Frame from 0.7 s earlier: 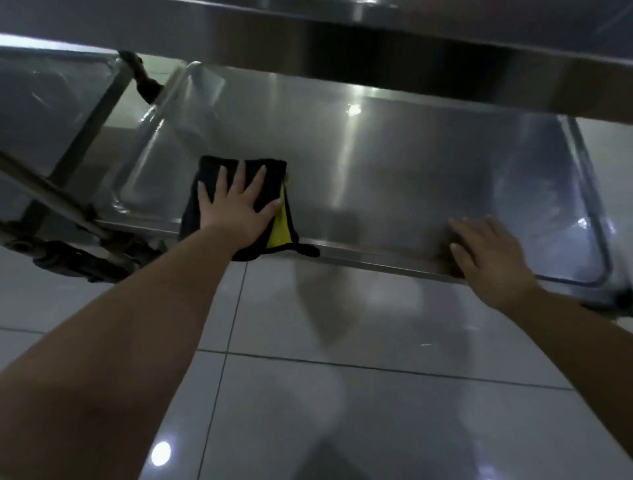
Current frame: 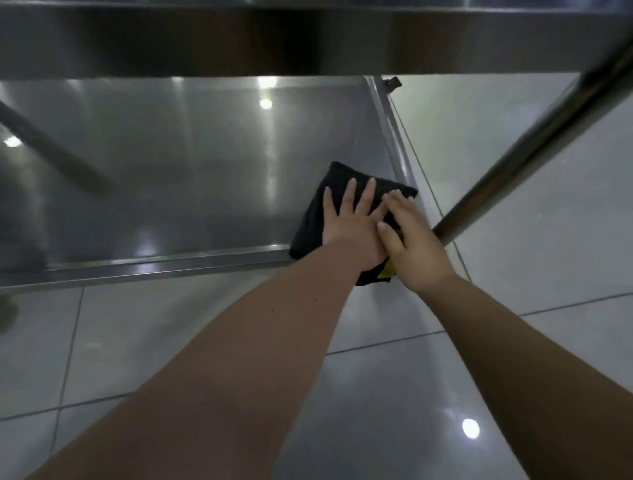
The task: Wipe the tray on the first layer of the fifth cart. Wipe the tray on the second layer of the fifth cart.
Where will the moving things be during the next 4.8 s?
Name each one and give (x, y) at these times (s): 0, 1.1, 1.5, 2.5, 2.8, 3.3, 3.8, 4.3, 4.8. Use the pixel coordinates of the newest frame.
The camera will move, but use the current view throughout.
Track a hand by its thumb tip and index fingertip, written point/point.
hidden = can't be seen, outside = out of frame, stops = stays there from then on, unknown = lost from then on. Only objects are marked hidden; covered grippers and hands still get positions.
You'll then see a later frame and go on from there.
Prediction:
black and yellow cloth: (354, 224) (357, 248) (256, 304) hidden hidden hidden hidden hidden hidden
left hand: (390, 237)/(389, 188) (328, 229)/(308, 230) (229, 294)/(215, 288) unknown
right hand: (380, 221)/(384, 192) (389, 207)/(377, 195) (324, 306)/(303, 283) unknown

